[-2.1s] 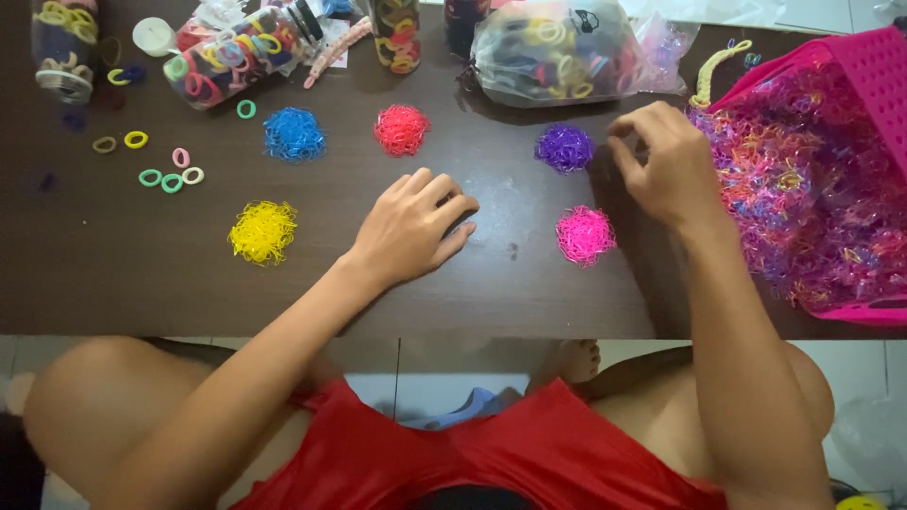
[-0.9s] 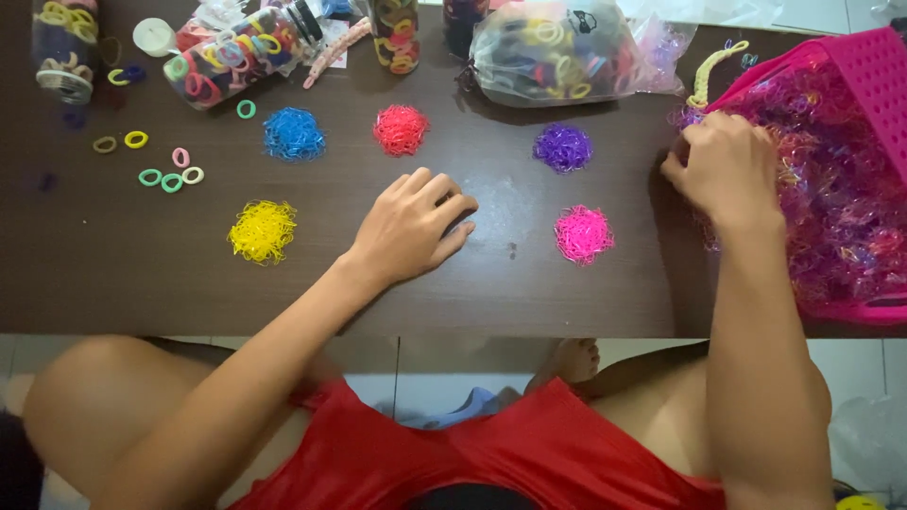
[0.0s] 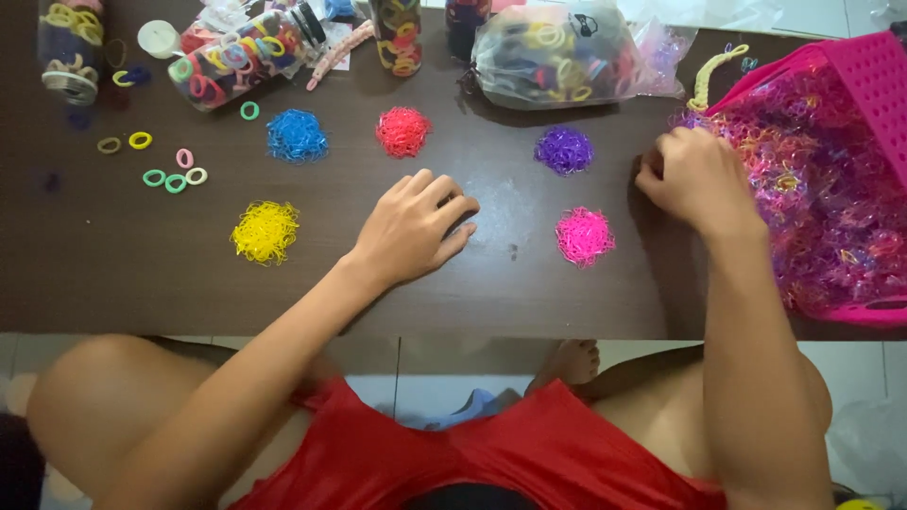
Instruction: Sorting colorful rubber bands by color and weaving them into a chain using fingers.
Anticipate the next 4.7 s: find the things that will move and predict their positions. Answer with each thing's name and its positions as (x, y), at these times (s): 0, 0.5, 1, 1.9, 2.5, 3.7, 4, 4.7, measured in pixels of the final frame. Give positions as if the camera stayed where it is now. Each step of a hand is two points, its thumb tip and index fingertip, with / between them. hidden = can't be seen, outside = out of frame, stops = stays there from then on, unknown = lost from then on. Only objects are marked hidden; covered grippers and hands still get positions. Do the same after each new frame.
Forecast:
small pink rubber band: (639, 169) (612, 197) hidden hidden hidden hidden hidden hidden
small yellow rubber band: hidden hidden hidden hidden (675, 130) (283, 207) hidden hidden
left hand: (470, 221)/(471, 206) (470, 221)/(470, 206) (470, 219)/(470, 205) (470, 221)/(470, 206) (470, 220)/(471, 205) (269, 205)/(267, 201) (263, 204)/(253, 198) (358, 237)/(346, 229)
right hand: (649, 167)/(669, 162) (629, 197)/(618, 197) (737, 151)/(730, 139) (675, 145)/(690, 136) (683, 134)/(683, 131) (555, 204)/(556, 188) (613, 166)/(616, 150) (711, 152)/(705, 142)

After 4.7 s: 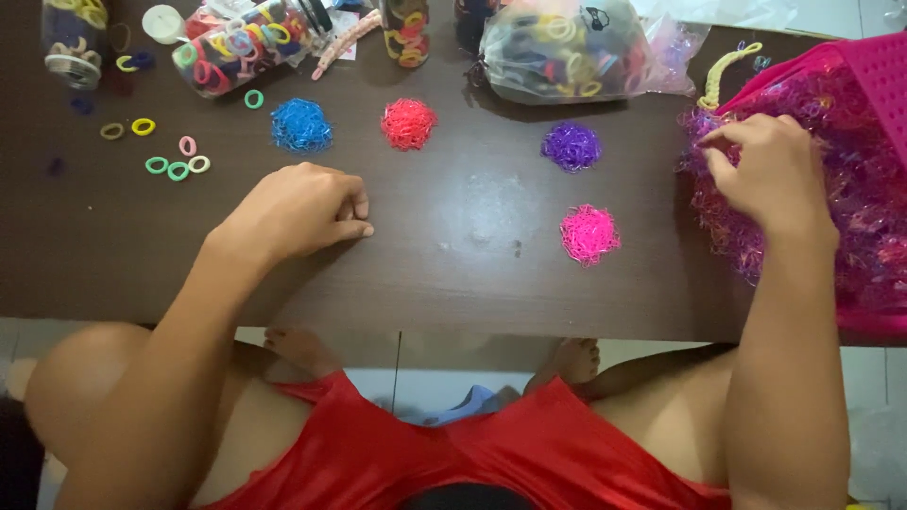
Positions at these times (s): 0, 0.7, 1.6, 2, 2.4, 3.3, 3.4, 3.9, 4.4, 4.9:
small blue rubber band: hidden hidden hidden hidden hidden (436, 194) (361, 132) (283, 119) hidden hidden
left hand: (360, 230)/(348, 221) (360, 231)/(350, 220) (365, 235)/(363, 221) (358, 232)/(367, 223) (362, 232)/(375, 206) (428, 189)/(427, 195) (356, 138)/(358, 142) (272, 114)/(268, 107) (409, 258)/(377, 227) (410, 262)/(375, 234)
right hand: (717, 154)/(711, 143) (700, 156)/(702, 134) (702, 142)/(703, 136) (692, 154)/(695, 134) (694, 148)/(694, 131) (508, 229)/(510, 223) (532, 211)/(531, 206) (562, 191)/(561, 186) (691, 147)/(685, 136) (717, 169)/(712, 154)

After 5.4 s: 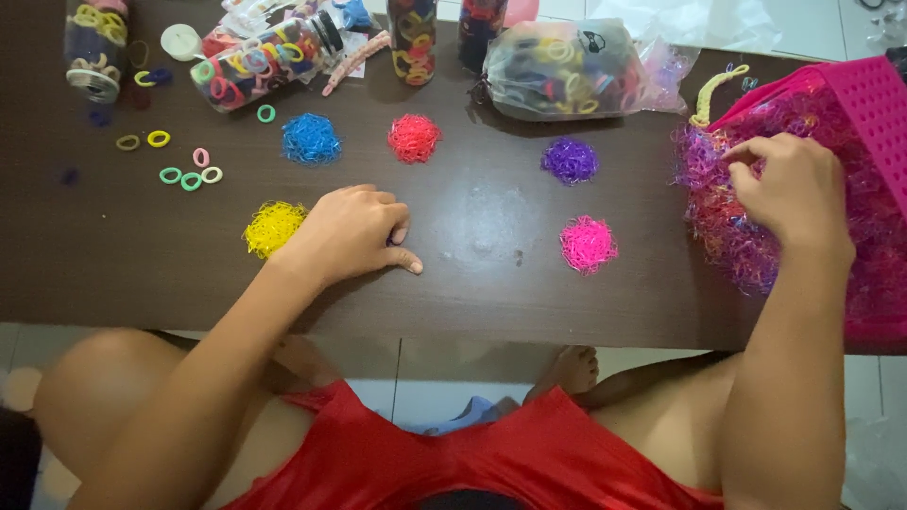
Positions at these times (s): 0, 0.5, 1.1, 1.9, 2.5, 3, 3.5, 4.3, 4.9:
small red rubber band: hidden hidden hidden (497, 225) (425, 146) (402, 123) hidden hidden hidden
left hand: (417, 269)/(384, 243) (418, 270)/(384, 242) (421, 269)/(387, 244) (497, 229)/(496, 208) (420, 150)/(423, 143) (404, 135)/(403, 125) (475, 217)/(474, 200) stops
right hand: (746, 173)/(734, 163) (703, 194)/(696, 176) (686, 199)/(703, 188) (544, 216)/(540, 202) (545, 216)/(546, 206) (597, 204)/(574, 180) (740, 159)/(711, 131) (685, 182)/(685, 165) (672, 176)/(663, 155)

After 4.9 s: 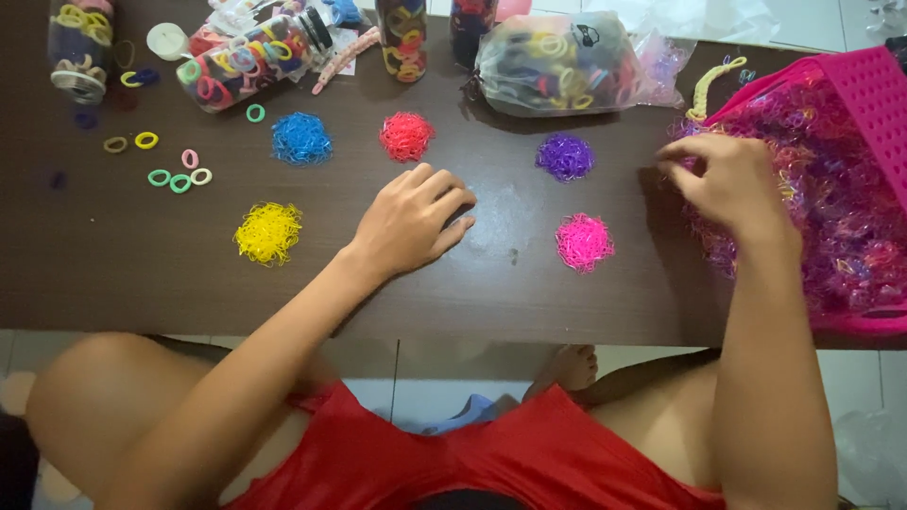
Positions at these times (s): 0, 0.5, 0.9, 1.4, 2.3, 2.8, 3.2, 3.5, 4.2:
small purple rubber band: (658, 159) (637, 173) (608, 160) hidden hidden hidden hidden hidden hidden
right hand: (672, 169)/(662, 149) (651, 183)/(664, 167) (616, 168)/(627, 161) (665, 131)/(663, 127) (570, 177)/(579, 170) (632, 133)/(629, 125) (729, 166)/(714, 143) (698, 167)/(689, 150) (686, 151)/(692, 145)

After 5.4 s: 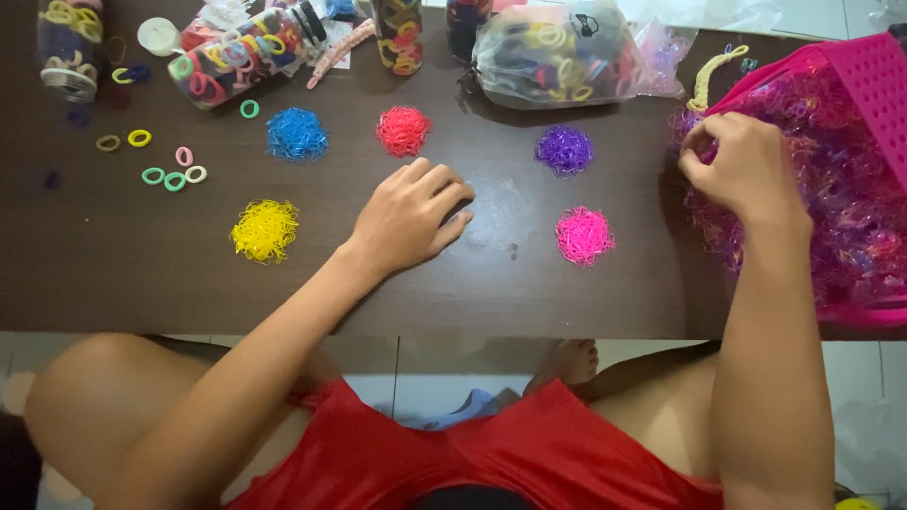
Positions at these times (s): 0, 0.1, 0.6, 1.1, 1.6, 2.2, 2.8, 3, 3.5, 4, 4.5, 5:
small pink rubber band: hidden hidden (668, 151) (646, 157) (602, 207) hidden hidden hidden hidden hidden hidden hidden
small yellow rubber band: hidden hidden hidden hidden hidden hidden (666, 173) (623, 160) (494, 241) (297, 204) hidden hidden
left hand: (468, 209)/(466, 194) (466, 209)/(465, 195) (466, 207)/(464, 194) (467, 208)/(465, 194) (467, 209)/(466, 195) (467, 207)/(465, 193) (467, 209)/(465, 195) (468, 217)/(468, 196) (491, 246)/(486, 241) (288, 199)/(291, 196) (301, 189)/(292, 179) (343, 214)/(333, 203)
right hand: (696, 157)/(694, 145) (698, 156)/(697, 148) (681, 151)/(677, 138) (665, 163)/(664, 138) (617, 206)/(612, 202) (739, 154)/(732, 142) (675, 177)/(684, 161) (627, 169)/(629, 159) (504, 241)/(498, 233) (552, 208)/(548, 192) (681, 140)/(673, 129) (710, 167)/(699, 153)

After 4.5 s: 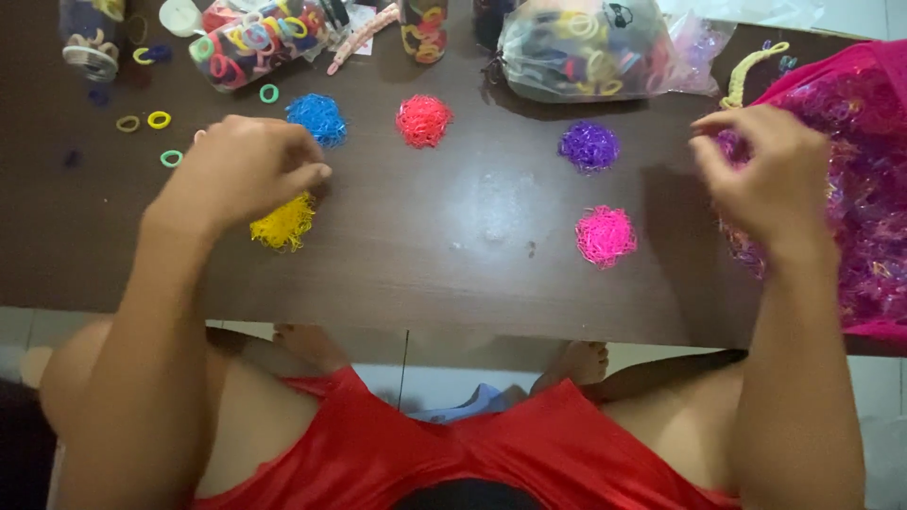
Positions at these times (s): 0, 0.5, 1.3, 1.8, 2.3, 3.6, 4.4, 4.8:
small blue rubber band: hidden hidden hidden hidden (716, 160) (366, 117) (324, 102) hidden
left hand: (315, 175)/(305, 165) (355, 202)/(346, 191) (357, 201)/(347, 193) (356, 201)/(345, 192) (355, 203)/(343, 194) (358, 119)/(357, 116) (318, 97)/(306, 98) (404, 163)/(382, 162)
right hand: (706, 141)/(699, 129) (733, 170)/(723, 155) (721, 181)/(719, 158) (718, 176)/(721, 161) (731, 166)/(731, 158) (540, 213)/(539, 195) (741, 169)/(731, 155) (718, 175)/(724, 150)

